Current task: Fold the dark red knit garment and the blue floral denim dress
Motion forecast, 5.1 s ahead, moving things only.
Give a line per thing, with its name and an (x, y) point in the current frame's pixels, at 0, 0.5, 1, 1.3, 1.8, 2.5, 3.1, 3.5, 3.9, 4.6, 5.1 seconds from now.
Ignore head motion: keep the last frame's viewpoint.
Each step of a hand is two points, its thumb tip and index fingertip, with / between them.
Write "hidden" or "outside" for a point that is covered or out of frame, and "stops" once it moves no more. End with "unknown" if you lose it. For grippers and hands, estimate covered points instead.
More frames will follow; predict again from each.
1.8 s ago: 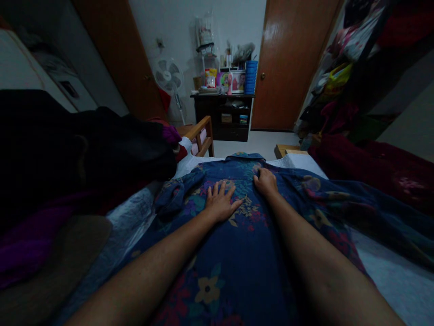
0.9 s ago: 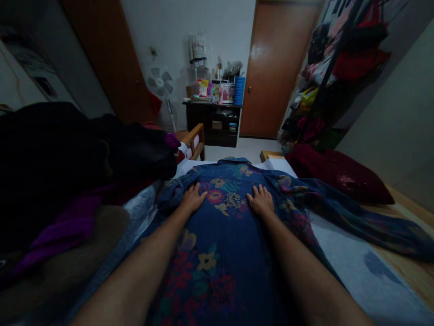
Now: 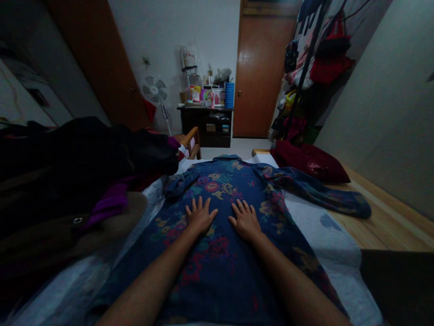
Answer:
blue floral denim dress: (224, 213) (227, 215) (229, 213) (229, 214) (227, 217) (228, 216) (228, 215) (229, 216) (223, 215) (223, 219) (225, 225)
left hand: (216, 210)/(209, 200) (211, 228)/(208, 215) (228, 258)/(228, 235) (225, 266)/(227, 241) (231, 259)/(235, 246) (247, 248)/(250, 242) (285, 244)/(284, 225) (281, 235)/(279, 219) (227, 188)/(235, 188) (222, 193)/(221, 193) (211, 168)/(212, 165)
right hand: (229, 217)/(232, 204) (243, 234)/(250, 218) (249, 253)/(251, 231) (261, 271)/(257, 244) (281, 215)/(274, 209) (308, 197)/(304, 189) (317, 205)/(318, 191) (325, 184)/(320, 178) (249, 198)/(239, 192) (288, 230)/(292, 225) (275, 242)/(268, 229)

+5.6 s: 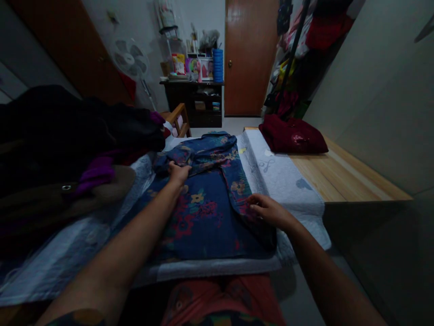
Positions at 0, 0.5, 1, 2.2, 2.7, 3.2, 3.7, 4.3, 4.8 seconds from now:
left hand: (196, 170)/(186, 161) (239, 211)/(234, 193) (236, 215)/(235, 196) (234, 243)/(239, 223) (236, 199)/(238, 190) (227, 200)/(234, 188) (232, 193)/(235, 183) (230, 180)/(232, 170) (227, 174)/(227, 163)
right hand: (250, 208)/(246, 207) (246, 236)/(240, 225) (255, 256)/(248, 237) (263, 257)/(256, 254) (238, 223)/(237, 206) (237, 231)/(234, 213) (234, 239)/(234, 217) (235, 194)/(234, 183) (235, 193)/(233, 186)

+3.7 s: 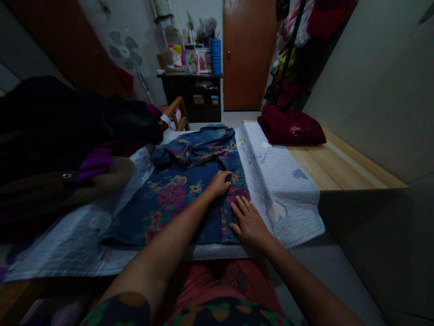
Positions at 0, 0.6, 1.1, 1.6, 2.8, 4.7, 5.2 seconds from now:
left hand: (229, 183)/(232, 174) (227, 171)/(230, 161) (225, 165)/(225, 154) (224, 167)/(223, 157) (224, 161)/(224, 153) (213, 156)/(211, 152) unknown
right hand: (231, 225)/(231, 205) (232, 184)/(232, 174) (232, 183)/(230, 176) unknown

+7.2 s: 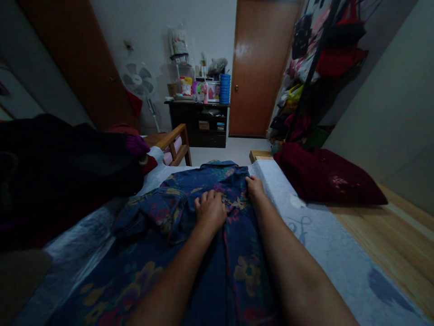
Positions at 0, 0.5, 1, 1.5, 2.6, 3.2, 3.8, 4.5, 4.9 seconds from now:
blue floral denim dress: (197, 252) (198, 244) (200, 244) (201, 241) (198, 250) (198, 270) (194, 288) (195, 309) (194, 314)
left hand: (223, 203)/(223, 196) (249, 170)/(246, 170) (247, 164)/(243, 163) (244, 171)/(247, 166) (249, 213)/(249, 204) (255, 254)/(257, 237) outside/(250, 301) outside outside

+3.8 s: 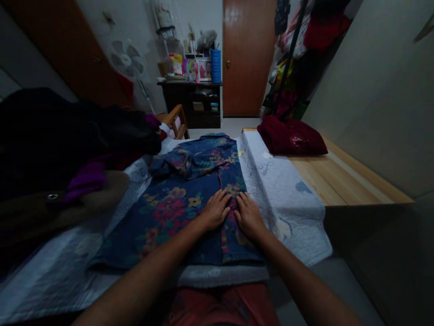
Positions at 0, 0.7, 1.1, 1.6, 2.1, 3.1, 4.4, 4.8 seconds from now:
left hand: (229, 209)/(232, 197) (227, 218)/(230, 218) (231, 250)/(233, 221) (209, 204)/(212, 196) (191, 171)/(181, 164) (162, 151)/(160, 147) (163, 161)/(159, 162) (161, 161)/(160, 160)
right hand: (237, 212)/(236, 198) (236, 224)/(231, 212) (235, 231)/(231, 215) (229, 204)/(226, 202) (217, 188)/(219, 178) (216, 161)/(219, 157) (221, 161)/(220, 162) (221, 162)/(218, 161)

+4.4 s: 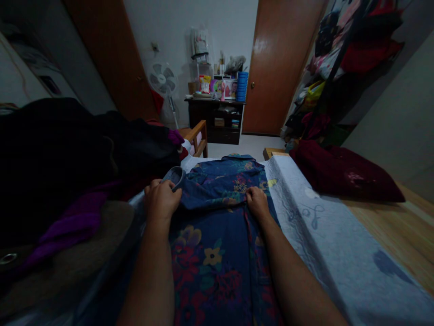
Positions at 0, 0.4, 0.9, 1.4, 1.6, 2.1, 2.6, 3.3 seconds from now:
left hand: (180, 189)/(175, 189) (178, 189)/(177, 187) (166, 173)/(166, 174) (165, 171)/(164, 169) (164, 170)/(162, 167) (154, 171)/(148, 169) (175, 181)/(170, 180) (291, 313)/(282, 295)
right hand: (248, 193)/(246, 193) (248, 194)/(243, 192) (248, 193)/(244, 192) (253, 176)/(253, 165) (253, 171)/(250, 169) (256, 173)/(253, 168) (252, 179)/(250, 173) (259, 179)/(260, 180)

